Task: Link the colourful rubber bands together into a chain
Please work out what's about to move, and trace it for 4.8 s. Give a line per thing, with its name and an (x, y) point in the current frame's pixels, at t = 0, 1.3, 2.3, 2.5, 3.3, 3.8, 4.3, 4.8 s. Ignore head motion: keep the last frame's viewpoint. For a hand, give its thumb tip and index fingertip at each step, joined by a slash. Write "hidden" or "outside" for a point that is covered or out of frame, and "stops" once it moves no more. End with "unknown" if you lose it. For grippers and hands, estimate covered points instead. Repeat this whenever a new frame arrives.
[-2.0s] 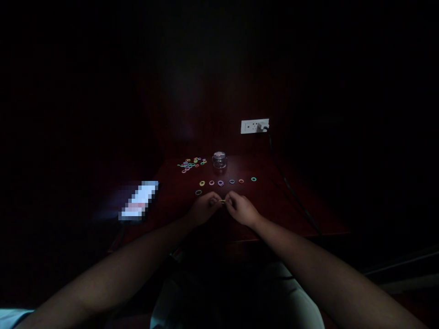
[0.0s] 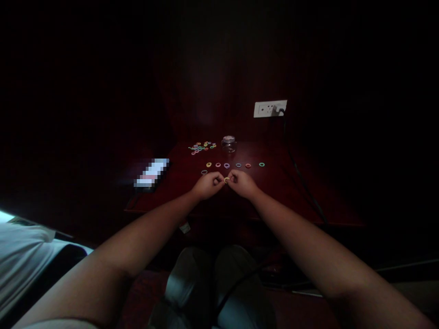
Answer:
left hand: (224, 184)/(223, 184) (221, 182)/(219, 182) (223, 178)/(223, 174) (224, 179)/(225, 177) (220, 178)/(220, 179) stops

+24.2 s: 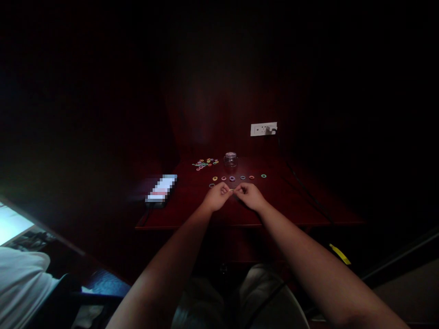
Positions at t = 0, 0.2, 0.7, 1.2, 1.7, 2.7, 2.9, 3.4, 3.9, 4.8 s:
yellow rubber band: (233, 190) (233, 190) (233, 191) (233, 192) (233, 192) (231, 192) (224, 186) (213, 176) (215, 179) (215, 179)
left hand: (232, 193)/(229, 194) (231, 191)/(230, 193) (233, 194)/(229, 194) (231, 194)/(230, 195) (230, 191)/(231, 193) (231, 193)/(229, 195) (221, 186)/(221, 189) (211, 176)/(211, 179) (206, 175)/(205, 174) (204, 171)/(205, 171)

